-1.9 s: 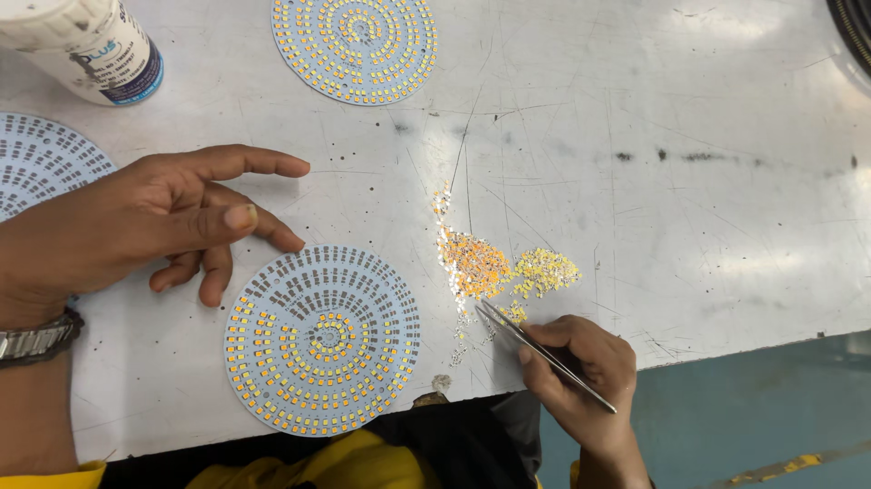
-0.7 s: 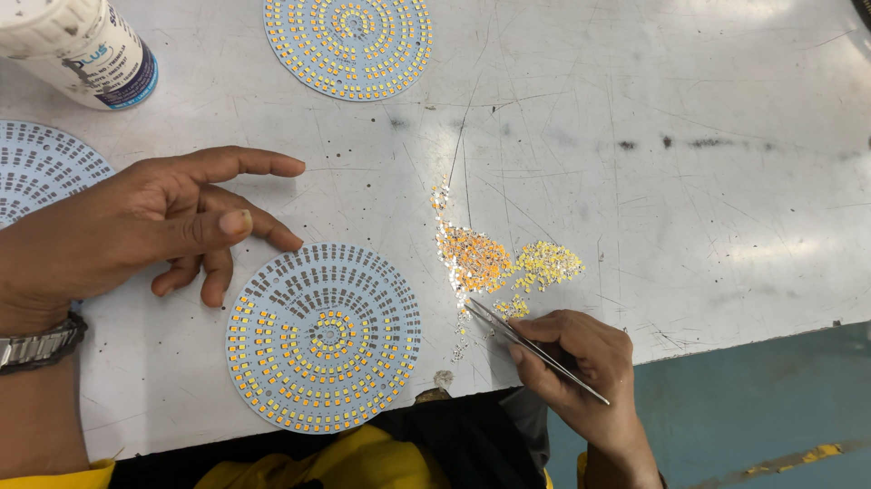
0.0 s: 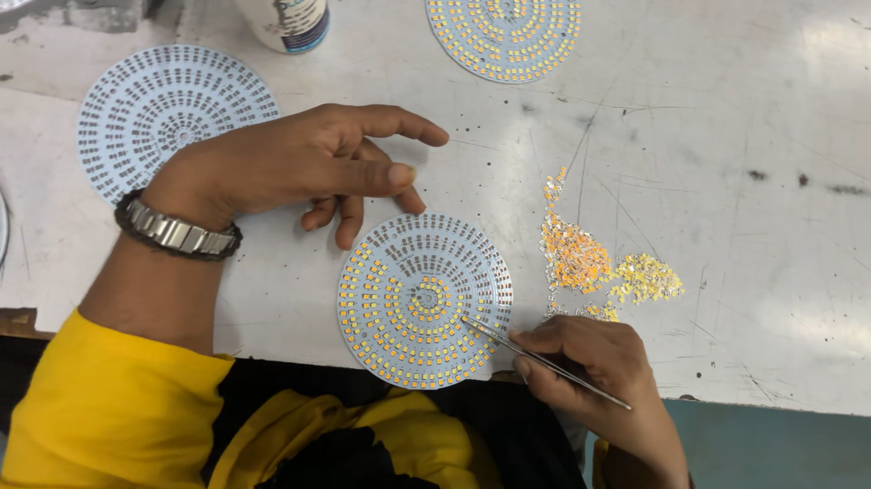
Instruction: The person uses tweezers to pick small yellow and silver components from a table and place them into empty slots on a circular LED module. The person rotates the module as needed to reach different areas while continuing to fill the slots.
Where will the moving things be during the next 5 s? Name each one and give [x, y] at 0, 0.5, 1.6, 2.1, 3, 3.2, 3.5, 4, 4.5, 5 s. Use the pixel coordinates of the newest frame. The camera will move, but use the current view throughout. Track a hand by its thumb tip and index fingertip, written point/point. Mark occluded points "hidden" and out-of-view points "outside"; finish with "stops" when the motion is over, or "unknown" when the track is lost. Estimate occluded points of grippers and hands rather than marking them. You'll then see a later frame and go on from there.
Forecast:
metal tweezers: [547, 363] [554, 378] [606, 384] [605, 371] [608, 370] [595, 382] [564, 366] [563, 354] [658, 368] [648, 367]
partly filled circular LED module: [425, 302] [426, 302] [407, 306] [408, 306] [414, 305] [423, 307] [427, 306] [432, 304] [420, 310] [415, 312]
tiny yellow LED chip: hidden hidden hidden hidden [536, 309] [514, 324] [479, 322] [478, 317] hidden hidden
left hand: [406, 179]/[445, 139] [405, 184]/[448, 140] [380, 183]/[418, 149] [383, 182]/[418, 146] [389, 189]/[428, 147] [397, 190]/[444, 147] [411, 192]/[452, 142] [423, 195]/[456, 143] [412, 196]/[443, 153] [410, 200]/[432, 157]
right hand: [521, 366]/[527, 344] [531, 373]/[539, 353] [576, 372]/[588, 357] [577, 364]/[590, 346] [581, 360]/[589, 342] [564, 370]/[573, 354] [534, 368]/[539, 346] [536, 360]/[538, 337] [627, 349]/[632, 341] [620, 341]/[627, 331]

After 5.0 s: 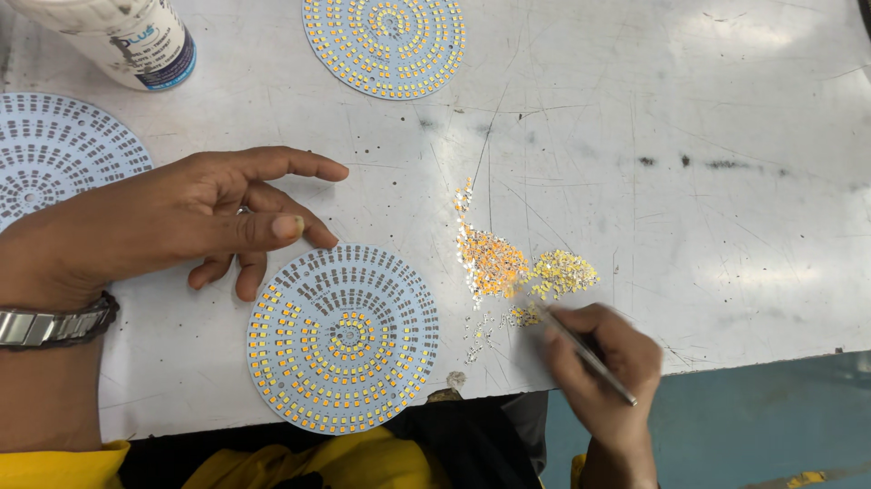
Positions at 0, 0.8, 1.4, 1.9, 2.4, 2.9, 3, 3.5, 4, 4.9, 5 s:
metal tweezers: [581, 349] [538, 362] [541, 362] [523, 383] [514, 390] [541, 355] [537, 352] [535, 355] [534, 373] [578, 357] [580, 347]
tiny yellow LED chip: hidden hidden hidden hidden hidden hidden hidden [455, 314] [444, 347] hidden hidden
left hand: [315, 227]/[342, 176] [310, 223]/[343, 174] [312, 225]/[345, 173] [333, 241]/[373, 177] [329, 244]/[371, 179] [318, 245]/[357, 191] [316, 245]/[355, 190] [322, 245]/[357, 188] [319, 242]/[364, 180] [325, 241]/[368, 184] [324, 242]/[361, 188]
right hand: [553, 329]/[558, 318] [513, 357]/[519, 336] [516, 356]/[523, 337] [497, 386]/[499, 365] [488, 393]/[491, 372] [515, 350]/[522, 331] [510, 349]/[517, 328] [508, 356]/[515, 330] [510, 377]/[505, 353] [539, 350]/[543, 336] [550, 344]/[556, 330]

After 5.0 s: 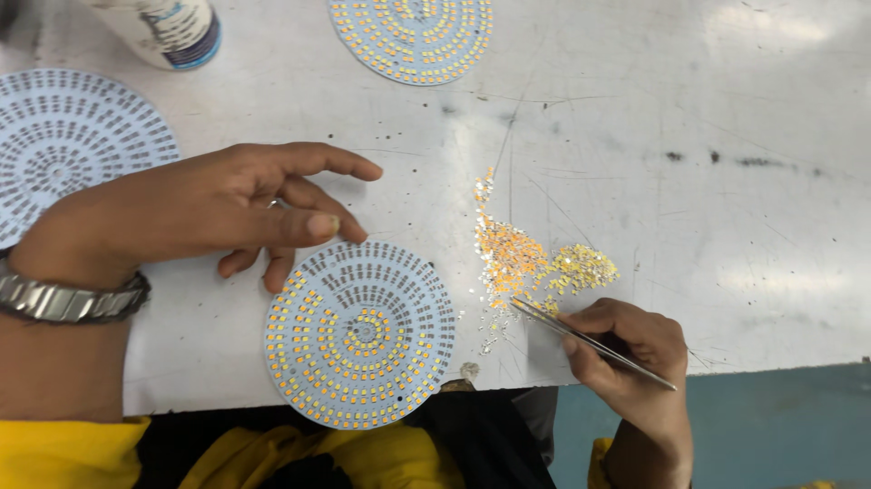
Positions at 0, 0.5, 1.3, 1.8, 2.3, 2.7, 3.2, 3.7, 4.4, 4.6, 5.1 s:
metal tweezers: [593, 344] [574, 344] [580, 344] [580, 348] [579, 349] [572, 348] [582, 344] [611, 344] [644, 312] [577, 382] [543, 414]
partly filled circular LED module: [359, 334] [356, 336] [355, 336] [357, 336] [358, 335] [357, 336] [358, 335] [361, 334] [376, 321] stops
left hand: [340, 225]/[378, 173] [329, 229]/[368, 176] [329, 229]/[365, 175] [334, 230]/[369, 176] [337, 226]/[375, 175] [337, 226]/[372, 175] [334, 227]/[375, 175] [338, 224]/[380, 169] [355, 203]/[390, 155] [368, 199]/[402, 146] [365, 204]/[400, 149]
right hand: [563, 339]/[569, 325] [548, 341]/[556, 324] [552, 338]/[559, 322] [552, 345]/[558, 326] [551, 347]/[559, 330] [547, 349]/[551, 328] [553, 338]/[557, 322] [589, 336]/[588, 323] [682, 322]/[660, 326] [553, 364]/[566, 353] [520, 397]/[533, 388]

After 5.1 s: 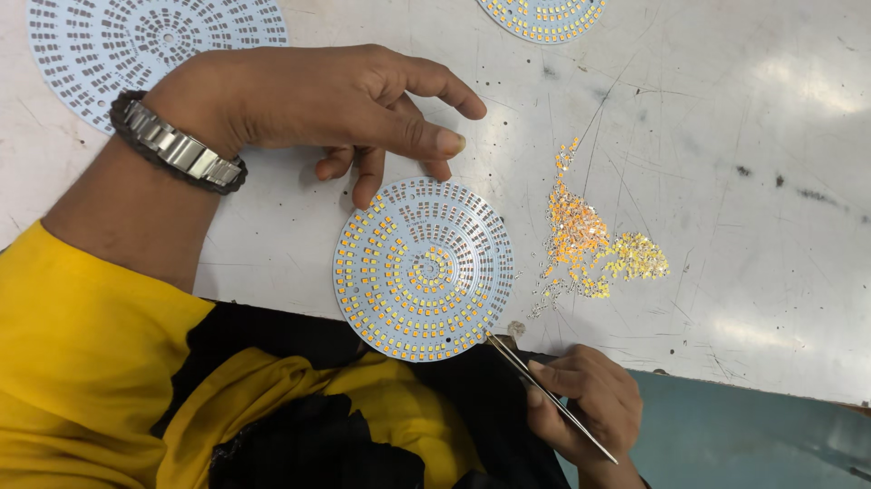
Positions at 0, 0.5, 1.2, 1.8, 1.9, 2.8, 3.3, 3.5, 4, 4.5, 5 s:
metal tweezers: [551, 398] [543, 402] [588, 364] [579, 378] [579, 375] [577, 356] [566, 357] [563, 355] [555, 375] [543, 397] [576, 389]
partly filled circular LED module: [423, 269] [419, 273] [391, 283] [388, 287] [388, 285] [396, 282] [398, 283] [399, 283] [413, 276] [417, 275] [408, 278]
tiny yellow LED chip: hidden hidden hidden hidden hidden hidden [500, 293] [498, 291] [474, 324] [473, 333] hidden
left hand: [448, 152]/[475, 111] [436, 157]/[469, 115] [387, 163]/[425, 127] [380, 169]/[417, 131] [380, 170]/[417, 131] [390, 166]/[428, 127] [389, 164]/[430, 128] [387, 166]/[432, 129] [420, 157]/[451, 123] [428, 163]/[457, 121] [407, 164]/[446, 126]
right hand: [531, 378]/[546, 372] [521, 383]/[537, 377] [562, 349]/[573, 337] [552, 364]/[563, 353] [552, 362]/[563, 351] [551, 342]/[565, 330] [539, 349]/[554, 332] [536, 347]/[553, 331] [529, 371]/[539, 352] [517, 379]/[530, 368] [543, 369]/[559, 358]

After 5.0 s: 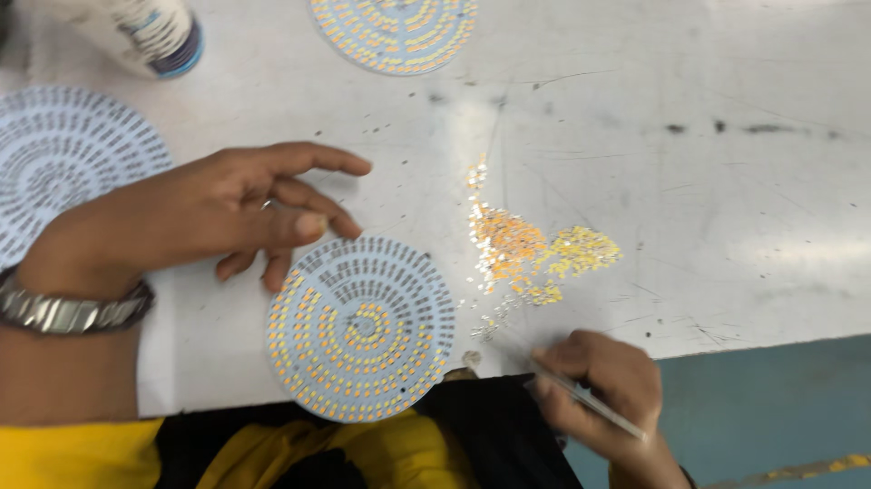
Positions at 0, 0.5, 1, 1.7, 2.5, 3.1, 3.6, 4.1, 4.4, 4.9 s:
metal tweezers: [572, 387] [551, 350] [556, 366] [558, 358] [553, 376] [573, 357] [568, 357] [562, 364] [550, 368] [591, 382]
tiny yellow LED chip: hidden hidden hidden hidden hidden [482, 323] [480, 320] [472, 334] [460, 337] hidden
left hand: [318, 226]/[366, 168] [308, 228]/[352, 176] [308, 233]/[357, 174] [331, 224]/[371, 168] [336, 225]/[380, 157] [335, 224]/[381, 160] [332, 221]/[381, 160] [335, 226]/[378, 160] [335, 224]/[378, 161] [336, 223]/[374, 168]
right hand: [535, 374]/[549, 359] [525, 346]/[537, 325] [530, 363]/[539, 343] [531, 355]/[538, 334] [527, 376]/[528, 360] [547, 355]/[551, 337] [541, 351]/[545, 336] [533, 363]/[537, 345] [523, 370]/[523, 350] [564, 383]/[563, 359]

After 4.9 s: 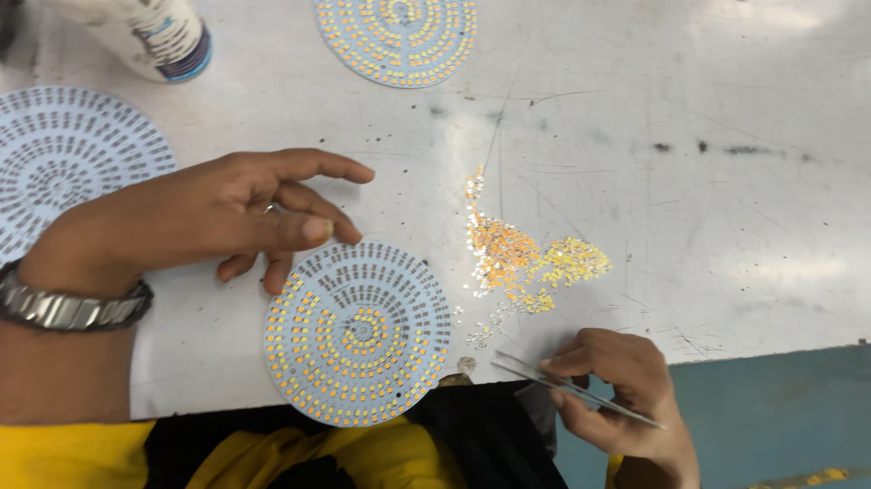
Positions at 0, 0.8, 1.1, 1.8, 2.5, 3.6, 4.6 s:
metal tweezers: [580, 391] [583, 347] [582, 345] [588, 345] [538, 339] [528, 341] [601, 343]
left hand: [335, 229]/[372, 176] [321, 234]/[356, 180] [320, 234]/[357, 180] [331, 231]/[368, 177] [353, 227]/[384, 165] [361, 226]/[383, 168] [344, 241]/[361, 184]
right hand: [553, 392]/[553, 368] [558, 340]/[564, 326] [556, 337]/[561, 323] [562, 336]/[567, 323] [519, 349]/[512, 327] [506, 350]/[502, 329] [574, 332]/[579, 321]

